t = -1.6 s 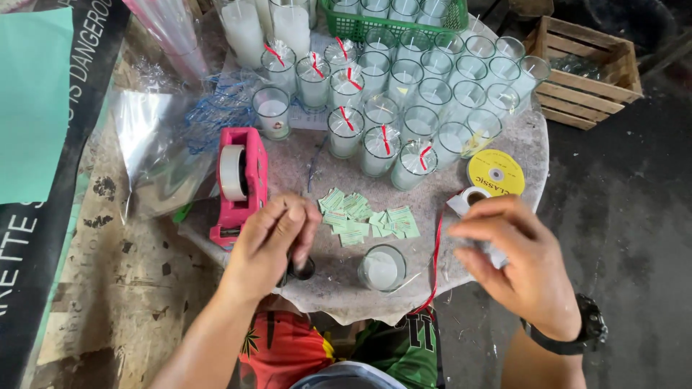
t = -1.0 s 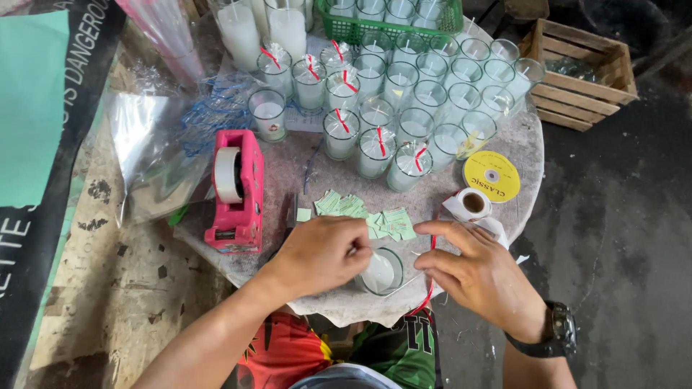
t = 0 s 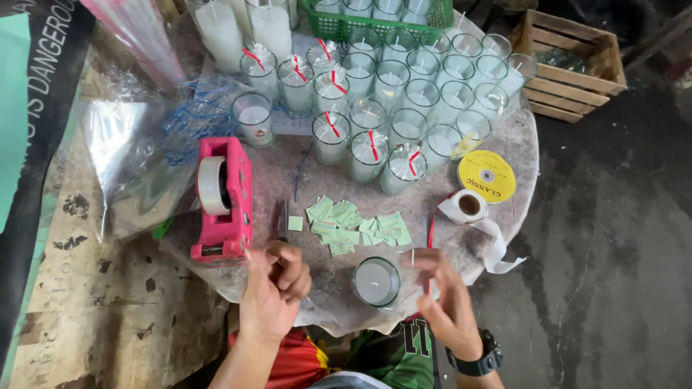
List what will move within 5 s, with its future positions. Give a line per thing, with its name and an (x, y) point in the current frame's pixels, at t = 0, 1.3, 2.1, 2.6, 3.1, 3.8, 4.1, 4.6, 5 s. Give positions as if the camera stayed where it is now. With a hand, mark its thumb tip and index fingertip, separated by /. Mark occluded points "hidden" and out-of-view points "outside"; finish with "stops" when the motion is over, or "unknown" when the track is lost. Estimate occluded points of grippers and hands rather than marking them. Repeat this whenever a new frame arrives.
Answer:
short white string: (413, 258) (298, 295) (335, 295) (330, 311) (318, 320) hidden hidden hidden (344, 330)
left hand: (250, 250)/(290, 258) (342, 291)/(335, 245) (372, 287)/(361, 281) (374, 285)/(368, 283) (369, 300)/(371, 264) (366, 287)/(371, 274) (357, 286)/(372, 271) (370, 299)/(375, 270) (377, 297)/(384, 274)
right hand: (414, 292)/(403, 270) (378, 326)/(403, 239) (378, 310)/(386, 260) (402, 277)/(385, 278) (402, 271)/(384, 272) (376, 304)/(391, 262) (371, 326)/(393, 289) (379, 287)/(384, 290) (390, 284)/(390, 292)

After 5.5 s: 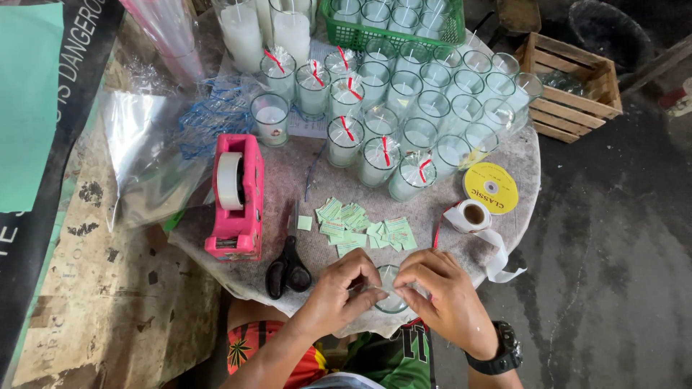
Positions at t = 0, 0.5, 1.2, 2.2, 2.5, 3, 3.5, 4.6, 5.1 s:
glass candle in clear plastic wrap: (389, 290) (391, 286) (397, 291) stops
left hand: (387, 294)/(373, 285) (392, 282)/(386, 279) (390, 289)/(393, 288) (404, 304)/(394, 287) (403, 293)/(388, 293) (405, 293)/(395, 292) (401, 293)/(395, 292) (392, 297)/(393, 289) (396, 288)/(385, 286)
right hand: (395, 288)/(399, 286) (401, 281)/(395, 280) (402, 290)/(400, 272) (414, 295)/(410, 291) (409, 288)/(418, 280) (418, 291)/(413, 275) (412, 301)/(405, 273) (401, 304)/(399, 275) (401, 302)/(400, 274)

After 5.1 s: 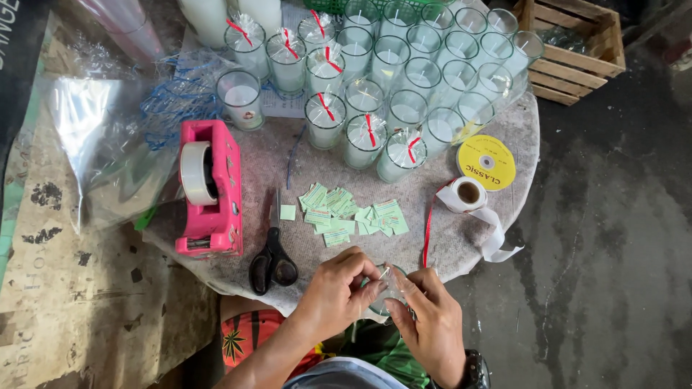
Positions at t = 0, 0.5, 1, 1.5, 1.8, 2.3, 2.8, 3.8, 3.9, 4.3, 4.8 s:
glass candle in clear plastic wrap: (387, 291) (386, 290) (388, 290) (390, 313) (380, 336) (401, 329) (421, 308) (404, 269) (406, 267) (379, 377) (396, 233)
left hand: (384, 283)/(373, 281) (379, 282)/(379, 280) (378, 284)/(371, 276) (361, 270)/(352, 267) (361, 276)/(351, 283) (343, 294)/(344, 277) (324, 210)/(310, 221) (366, 263)/(362, 271) (374, 283)/(373, 294) (392, 293)/(400, 277) (394, 282)/(392, 285)
right hand: (391, 297)/(388, 267) (390, 289)/(385, 263) (392, 290)/(383, 274) (399, 322)/(378, 307) (382, 342)/(368, 332) (419, 319)/(404, 320) (440, 308)/(416, 299) (448, 248)/(426, 242) (447, 243)/(425, 240) (454, 342)/(429, 341) (452, 236)/(433, 241)

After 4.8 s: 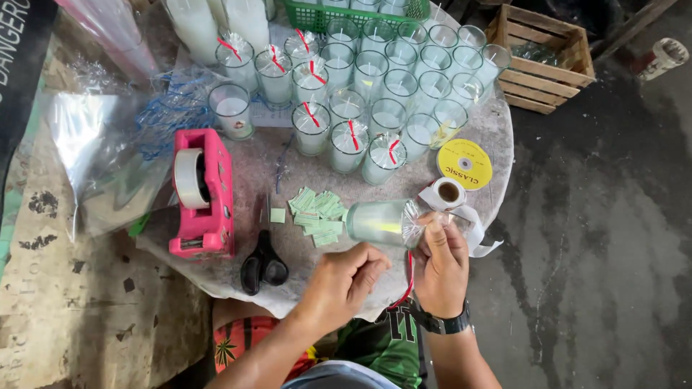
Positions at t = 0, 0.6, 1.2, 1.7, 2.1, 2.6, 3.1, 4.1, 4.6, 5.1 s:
glass candle in clear plastic wrap: (384, 223) (374, 223) (382, 263) (376, 262) (378, 263) (378, 257) (379, 265) (386, 266) stops
short white string: hidden hidden hidden hidden hidden hidden (380, 241) (396, 245) (392, 259) (395, 267)
left hand: (383, 265)/(381, 268) (391, 289)/(394, 286) (357, 255)/(359, 270) (348, 262)/(344, 274) (363, 288)/(362, 297) (368, 266)/(382, 278) (380, 259)/(377, 252) (389, 247)/(387, 244) (385, 247)/(380, 257) (368, 246)/(354, 242)
right hand: (435, 222)/(418, 228) (421, 228)/(406, 230) (389, 258)/(379, 258) (388, 254)/(376, 259) (387, 250)/(378, 241) (376, 264)/(377, 261) (381, 259)/(380, 260) (401, 255)/(395, 252) (394, 258)/(391, 251) (414, 293)/(413, 296)

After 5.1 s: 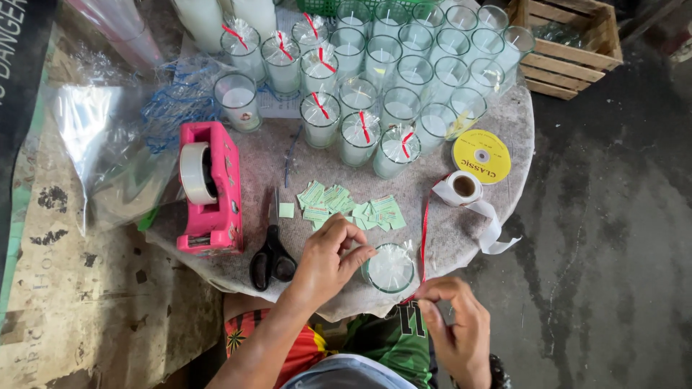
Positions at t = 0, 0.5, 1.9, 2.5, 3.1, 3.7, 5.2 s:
short white string: (402, 272) (403, 264) (397, 271) (388, 269) (399, 270) (398, 273) (391, 280)
left hand: (374, 249)/(360, 245) (384, 242)/(363, 238) (388, 252)/(386, 257) (375, 289)/(373, 281) (395, 261)/(391, 256) (393, 267)/(389, 274) (287, 254)/(275, 246)
right hand: (422, 301)/(421, 303) (448, 315)/(434, 329) (401, 298)/(396, 295) (396, 263)/(387, 262) (405, 273)/(402, 272) (398, 287)/(402, 277) (466, 290)/(460, 280)

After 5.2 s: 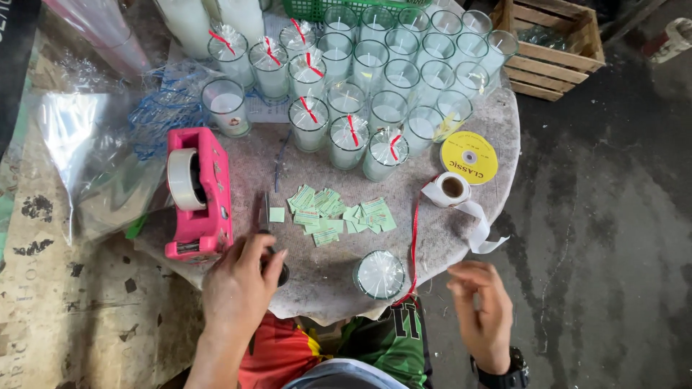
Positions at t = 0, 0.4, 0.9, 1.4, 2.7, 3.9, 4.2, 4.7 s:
black-handled scissors: (266, 236) (266, 236) (266, 236) (266, 236) (266, 236) (268, 244) (275, 284) (350, 321)
short white string: (385, 278) (392, 281) (383, 271) (396, 272) (403, 283) hidden hidden (394, 267)
left hand: (281, 254)/(270, 247) (298, 271)/(287, 259) (363, 260)/(363, 266) (390, 267)/(384, 265) (378, 265)/(374, 265) (270, 270)/(263, 237) (279, 320)/(288, 289) (350, 380)/(368, 335)
right hand: (458, 286)/(452, 276) (399, 295)/(394, 288) (398, 281)/(397, 283) (404, 277)/(400, 279) (417, 292)/(411, 295) (363, 272)/(364, 245) (358, 259)/(360, 261) (422, 274)/(412, 278)

